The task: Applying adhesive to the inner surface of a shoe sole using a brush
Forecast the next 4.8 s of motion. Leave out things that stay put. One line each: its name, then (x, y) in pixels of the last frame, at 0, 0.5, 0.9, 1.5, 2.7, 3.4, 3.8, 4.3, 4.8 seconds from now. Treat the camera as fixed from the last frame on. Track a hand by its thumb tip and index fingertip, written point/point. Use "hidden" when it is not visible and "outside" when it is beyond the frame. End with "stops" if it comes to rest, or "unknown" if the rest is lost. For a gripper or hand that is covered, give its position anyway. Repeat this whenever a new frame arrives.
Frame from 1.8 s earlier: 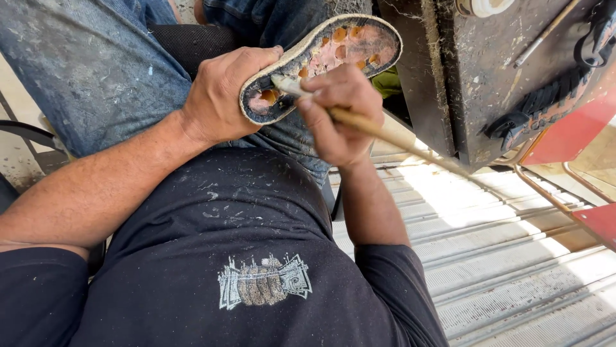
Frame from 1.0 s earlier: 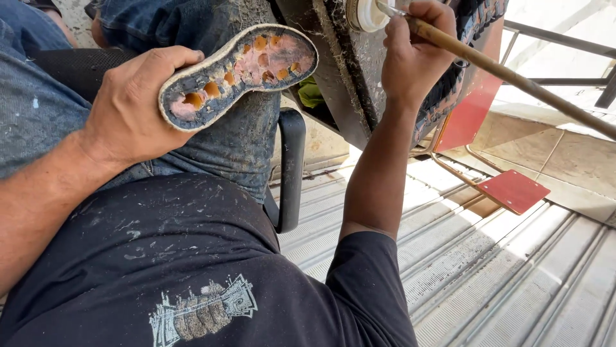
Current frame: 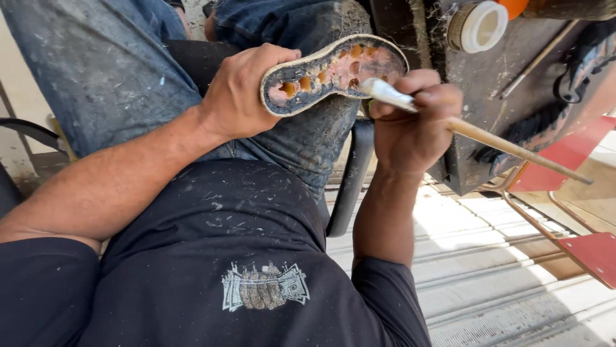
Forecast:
shoe sole with woven rope edge: (332, 73) (332, 64) (327, 77) (334, 75) (333, 72) (331, 67) (331, 68) (268, 131) (245, 188)
long wooden-handled glue brush: (476, 134) (439, 157) (475, 127) (430, 193) (437, 191) (442, 147) (455, 160) (548, 228) outside
left hand: (300, 91)/(295, 56) (301, 89)/(298, 57) (298, 91)/(295, 60) (301, 95)/(297, 63) (301, 93)/(296, 64) (303, 89)/(296, 64) (299, 86)/(296, 59) (249, 100)/(277, 65) (221, 139)/(283, 122)
right hand: (437, 114)/(423, 104) (322, 93)/(341, 96) (358, 69)/(369, 66) (300, 111)/(317, 113) (313, 103)/(325, 104) (322, 93)/(335, 99) (338, 80)/(347, 88) (410, 168)/(445, 158) (281, 179)/(320, 190)

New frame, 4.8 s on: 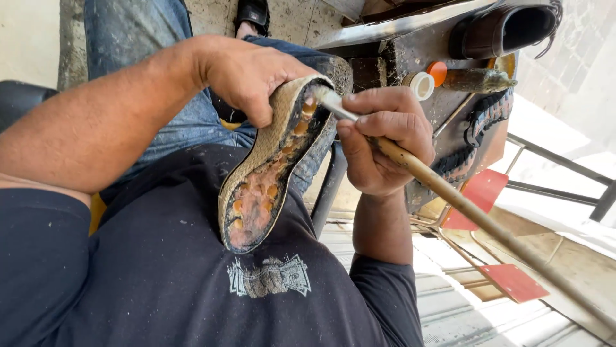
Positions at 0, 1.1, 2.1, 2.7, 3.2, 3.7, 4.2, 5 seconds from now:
shoe sole with woven rope edge: (274, 164) (268, 143) (271, 140) (256, 132) (238, 99) (260, 118) (272, 130) (271, 134)
long wooden-handled glue brush: (467, 209) (466, 83) (460, 85) (501, 151) (470, 150) (473, 148) (437, 95) (474, 129)
left hand: (265, 125)/(309, 119) (253, 91)/(287, 81) (259, 95)/(285, 86) (268, 26)/(280, 69) outside/(234, 17) (275, 25)/(280, 59) (309, 29)/(290, 61) (307, 33)/(288, 73)
right hand: (345, 120)/(362, 128) (343, 45)/(365, 47) (344, 63)/(356, 69) (430, 109)/(439, 108) (438, 116)/(448, 116) (480, 131)/(460, 119) (328, 77)/(341, 78) (358, 63)/(371, 73)

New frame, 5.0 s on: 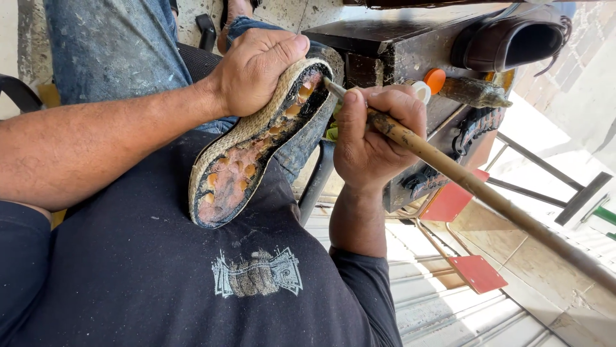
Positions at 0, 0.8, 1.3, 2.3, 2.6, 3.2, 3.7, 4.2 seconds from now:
shoe sole with woven rope edge: (258, 145) (253, 155) (253, 163) (246, 159) (248, 156) (253, 142) stops
long wooden-handled glue brush: (470, 183) (461, 212) (452, 255) (444, 263) (458, 182) (455, 208) (453, 207) (428, 178)
left hand: (304, 37)/(281, 78) (298, 49)/(273, 83) (303, 58)/(272, 90) (294, 51)/(304, 96) (295, 44)/(275, 83) (300, 35)/(264, 65) (302, 41)/(272, 69) (300, 42)/(271, 71)
right hand: (358, 91)/(371, 104) (335, 117)/(350, 126) (328, 141)/(342, 146) (321, 135)/(333, 145) (354, 114)/(371, 122) (336, 102)/(349, 107) (343, 98)/(357, 106) (323, 110)/(337, 118)

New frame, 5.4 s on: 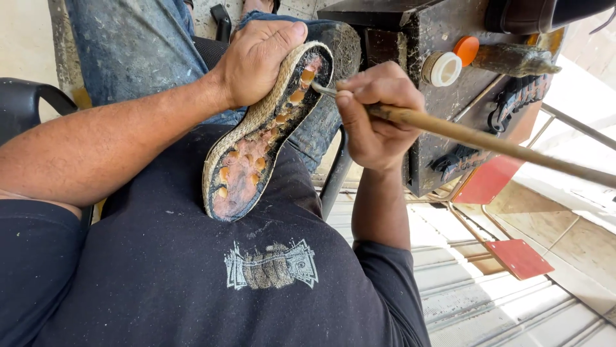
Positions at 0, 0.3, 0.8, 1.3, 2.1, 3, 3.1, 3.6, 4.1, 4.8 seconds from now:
shoe sole with woven rope edge: (265, 133) (268, 133) (269, 105) (263, 78) (283, 102) (282, 107) (283, 107) (284, 97) (281, 105) (280, 112)
long wooden-handled glue brush: (464, 135) (450, 149) (536, 165) (509, 138) (412, 155) (460, 138) (454, 104) (377, 208) (398, 191) (460, 148)
left hand: (302, 24)/(274, 59) (311, 21)/(293, 63) (278, 47)/(308, 52) (265, 30)/(293, 52) (286, 60)/(304, 73) (286, 67)/(298, 77) (286, 69)/(294, 81) (282, 61)/(290, 74) (282, 65)/(292, 76) (284, 72)/(298, 84)
right hand: (342, 95)/(358, 100) (315, 115)/(332, 120) (469, 101)/(477, 98) (466, 95)/(478, 94) (305, 119)/(317, 118) (343, 64)/(351, 70) (344, 69)/(356, 75) (269, 129)/(279, 134) (302, 108)/(312, 113) (352, 66)/(360, 74)

